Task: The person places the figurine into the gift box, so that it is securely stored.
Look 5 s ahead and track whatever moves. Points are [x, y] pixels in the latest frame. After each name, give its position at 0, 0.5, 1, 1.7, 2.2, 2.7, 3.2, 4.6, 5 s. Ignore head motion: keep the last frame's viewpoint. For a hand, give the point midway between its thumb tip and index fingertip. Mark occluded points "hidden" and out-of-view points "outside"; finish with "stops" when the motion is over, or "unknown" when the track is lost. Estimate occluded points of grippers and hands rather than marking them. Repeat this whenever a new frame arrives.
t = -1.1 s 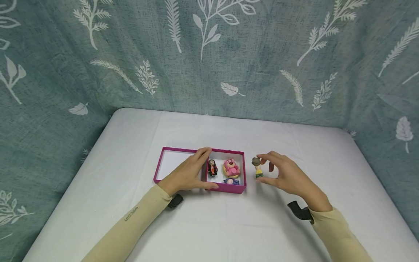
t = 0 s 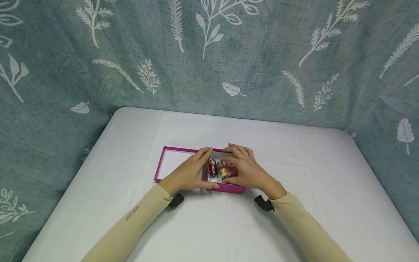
right hand: [226, 171] [228, 174] [229, 174] [227, 175] [227, 173] [227, 172] [226, 171] [207, 170] [194, 175]

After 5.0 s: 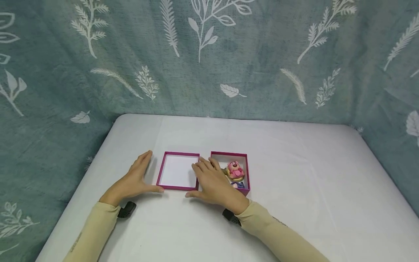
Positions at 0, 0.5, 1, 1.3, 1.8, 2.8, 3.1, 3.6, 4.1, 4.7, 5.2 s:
magenta gift box lid: [179, 171] [178, 171] [178, 171] [177, 168] [192, 158] [228, 153] [229, 153] [230, 148] [232, 140] [233, 143] [233, 144]
left hand: [165, 168] [171, 171] [173, 171] [172, 168] [185, 158] [219, 155] [220, 155] [220, 154] [218, 151] [216, 155] [217, 152]
right hand: [195, 178] [200, 177] [200, 178] [199, 175] [213, 166] [250, 160] [253, 158] [251, 155] [256, 145] [260, 149] [252, 151]

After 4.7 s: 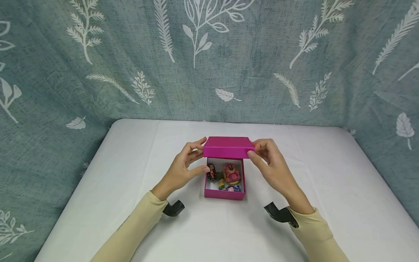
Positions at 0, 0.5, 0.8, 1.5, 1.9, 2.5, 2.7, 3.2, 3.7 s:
magenta gift box lid: [228, 146] [228, 147] [228, 148] [228, 157] [229, 167] [227, 172] stops
left hand: [212, 158] [212, 155] [214, 155] [216, 163] [217, 174] [217, 179] stops
right hand: [255, 152] [247, 154] [246, 155] [245, 163] [246, 174] [244, 179] stops

